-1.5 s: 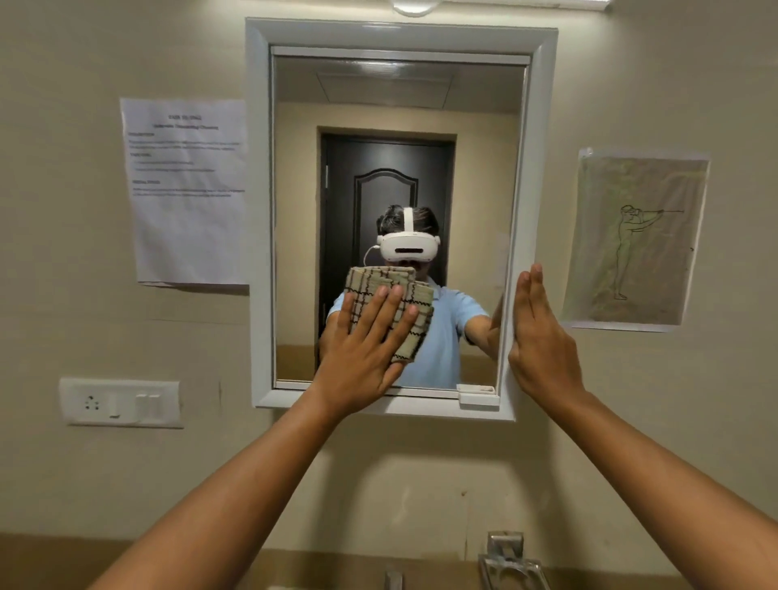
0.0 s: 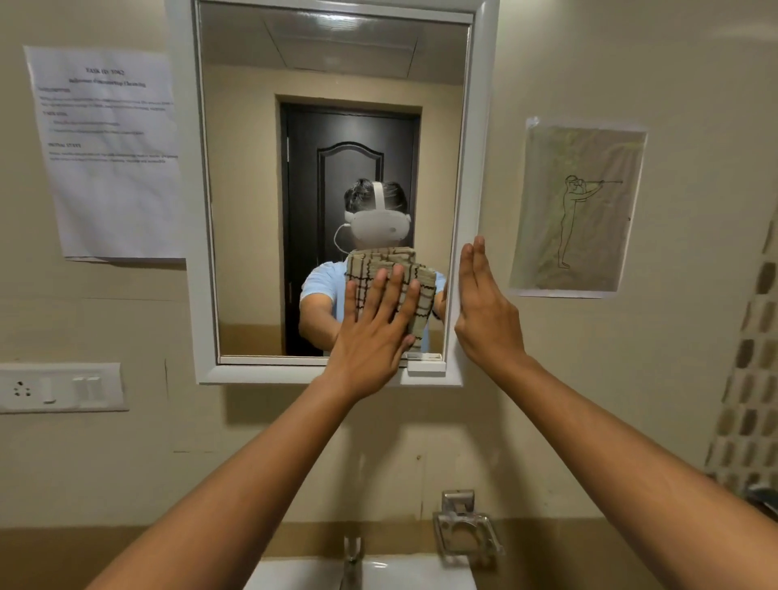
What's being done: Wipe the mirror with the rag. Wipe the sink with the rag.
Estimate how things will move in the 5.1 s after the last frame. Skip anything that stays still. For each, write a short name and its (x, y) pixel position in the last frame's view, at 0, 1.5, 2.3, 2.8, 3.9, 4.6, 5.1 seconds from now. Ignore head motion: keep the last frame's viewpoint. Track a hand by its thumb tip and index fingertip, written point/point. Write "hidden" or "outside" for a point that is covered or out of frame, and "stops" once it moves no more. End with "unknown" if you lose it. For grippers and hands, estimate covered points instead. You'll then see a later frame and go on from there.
cream plaid rag: (389, 296) (246, 325) (194, 495) outside (299, 584) (278, 585) outside
left hand: (408, 330)/(408, 279) (271, 363)/(260, 311) (204, 504)/(198, 480) outside outside/(310, 569) outside/(291, 570) outside
right hand: (474, 307)/(471, 243) (457, 316)/(466, 259) (408, 505)/(402, 445) outside outside/(413, 574) outside/(416, 589) outside

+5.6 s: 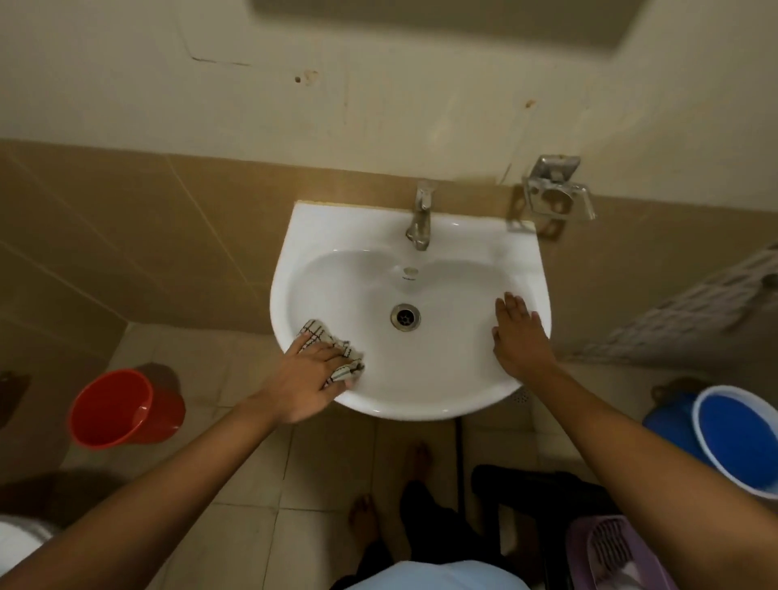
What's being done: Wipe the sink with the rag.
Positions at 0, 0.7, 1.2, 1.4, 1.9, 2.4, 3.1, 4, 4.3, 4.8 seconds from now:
cream plaid rag: (331, 353) (465, 391) (525, 335) (536, 310) (522, 255) (493, 237) (501, 243) (365, 243) (371, 242) (326, 302)
left hand: (351, 380)/(353, 360) (496, 413)/(485, 375) (562, 349)/(532, 314) (568, 327)/(549, 289) (560, 277)/(550, 249) (519, 263)/(515, 229) (537, 272)/(527, 234) (372, 268)/(380, 225) (381, 282)/(386, 227) (351, 333)/(343, 295)
right hand: (499, 328)/(503, 298) (545, 342)/(550, 314) (580, 327)/(572, 285) (580, 328)/(573, 288) (556, 322)/(557, 291) (552, 324)/(554, 293) (554, 327)/(551, 299) (549, 320)/(552, 286) (539, 328)/(547, 296) (488, 328)/(482, 298)

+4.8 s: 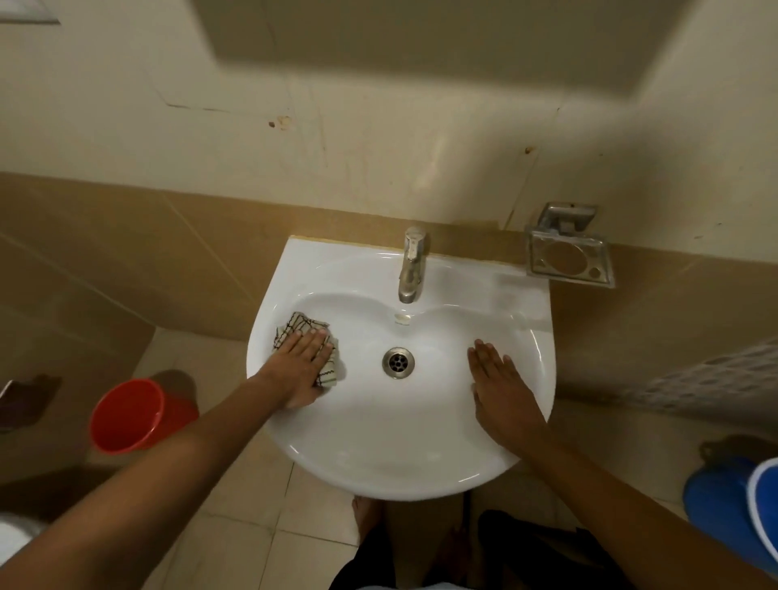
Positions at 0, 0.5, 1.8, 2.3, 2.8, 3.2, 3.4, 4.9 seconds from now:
cream plaid rag: (308, 347) (392, 432) (480, 362) (406, 341) (335, 321) (397, 348) (412, 359) (438, 471)
left hand: (330, 382)/(328, 338) (420, 442)/(407, 408) (511, 327)/(465, 352) unknown
right hand: (479, 389)/(475, 353) (490, 397)/(487, 365) (540, 383)/(532, 348) (524, 375)/(515, 340) (487, 373)/(480, 339) (495, 390)/(488, 357) (489, 398)/(480, 366) (477, 438)/(471, 417)

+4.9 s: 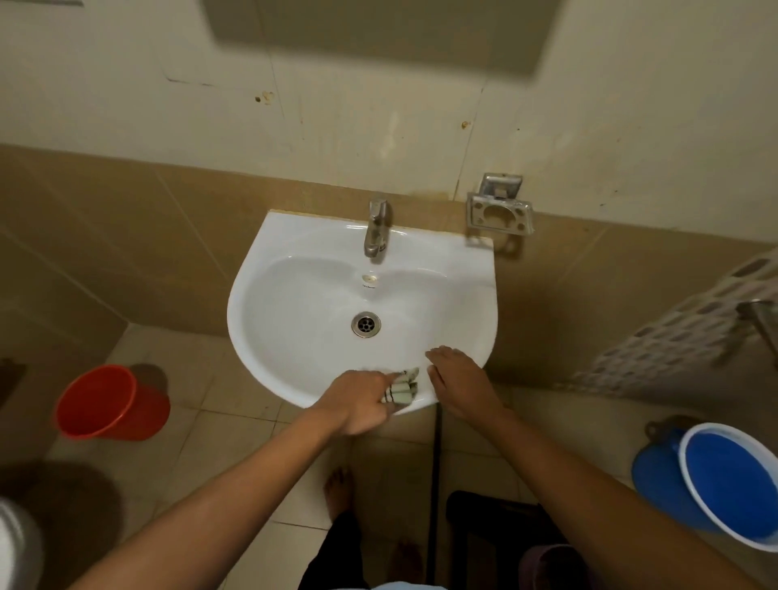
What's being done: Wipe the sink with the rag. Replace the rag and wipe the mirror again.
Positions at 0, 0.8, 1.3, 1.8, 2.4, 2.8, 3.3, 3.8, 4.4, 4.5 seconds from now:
cream plaid rag: (396, 388) (360, 357) (291, 310) (329, 288) (561, 427) (738, 567) outside outside outside outside
maroon and brown checkered rag: hidden hidden hidden hidden hidden hidden hidden (612, 586) (590, 586) (589, 587)
left hand: (406, 402)/(406, 374) (335, 305)/(370, 315) (286, 342)/(307, 300) (345, 306)/(350, 298) (523, 402)/(570, 404) (685, 535)/(674, 509) outside outside (572, 586)/(562, 573) outside/(564, 575)
right hand: (431, 366)/(427, 352) (362, 347)/(352, 331) (317, 316)/(314, 296) (331, 281)/(344, 289) (540, 385)/(546, 383) (704, 515)/(709, 508) outside outside outside outside

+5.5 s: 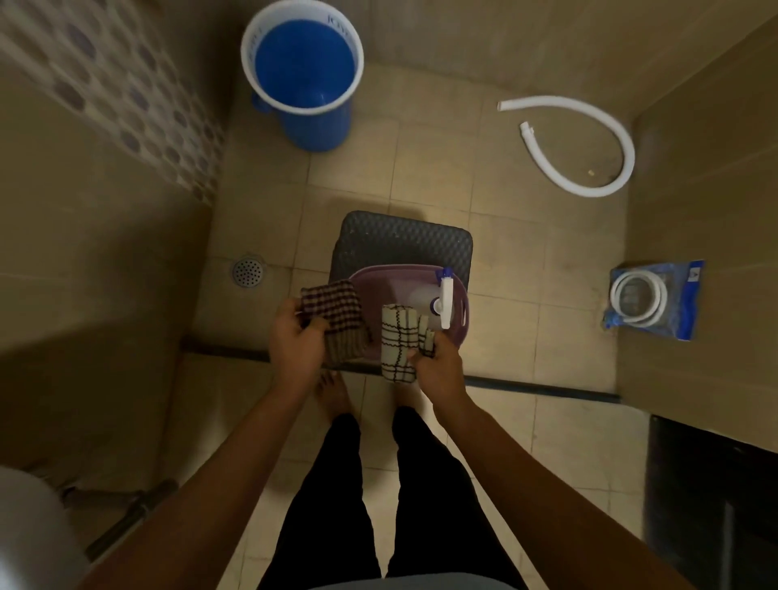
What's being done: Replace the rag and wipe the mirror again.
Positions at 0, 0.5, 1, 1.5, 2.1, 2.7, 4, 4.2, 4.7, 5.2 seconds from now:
cream plaid rag: (404, 342) (374, 313) (363, 308) (362, 303) (362, 325) (363, 365) hidden hidden hidden hidden
maroon and brown checkered rag: (334, 319) (300, 320) (312, 316) (321, 314) (361, 342) (240, 426) hidden hidden hidden hidden
left hand: (319, 322)/(318, 306) (283, 321)/(283, 304) (295, 317)/(295, 301) (306, 317)/(308, 300) (329, 333)/(342, 313) (198, 437)/(192, 434) unknown
right hand: (414, 354)/(413, 331) (386, 315)/(392, 302) (360, 297)/(381, 292) (372, 305)/(370, 300) (404, 287)/(348, 313) (241, 442)/(219, 413) unknown

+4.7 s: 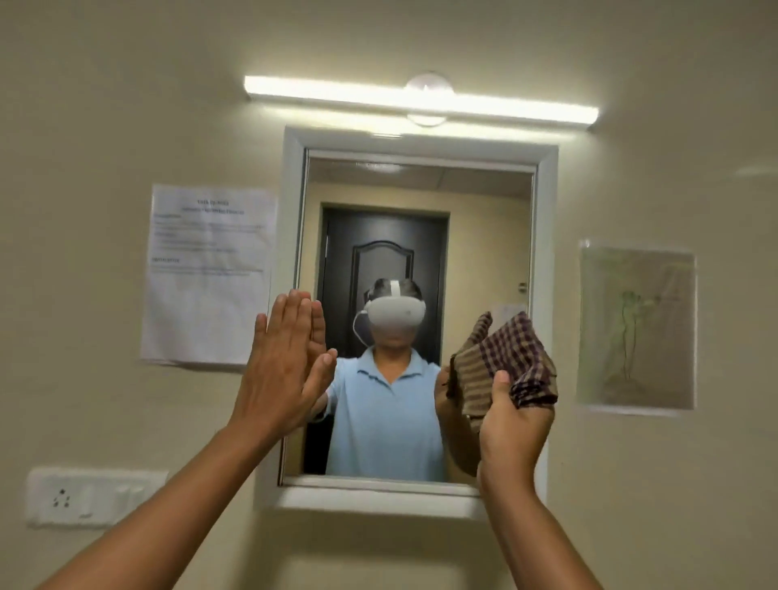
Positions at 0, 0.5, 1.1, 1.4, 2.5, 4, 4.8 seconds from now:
maroon and brown checkered rag: (504, 369) (487, 220) (384, 205) (480, 203) (335, 222) (376, 214) (365, 280)
left hand: (325, 353)/(303, 301) (305, 249)/(294, 203) (299, 248)/(293, 204) (299, 248)/(295, 203) (292, 254)/(287, 205) (291, 263)/(288, 214) (285, 291)/(280, 246)
right hand: (505, 369)/(518, 360) (461, 249)/(492, 191) (348, 229)/(366, 176) (444, 213)/(470, 168) (302, 244)/(312, 194) (338, 224)/(364, 175) (338, 314)/(346, 262)

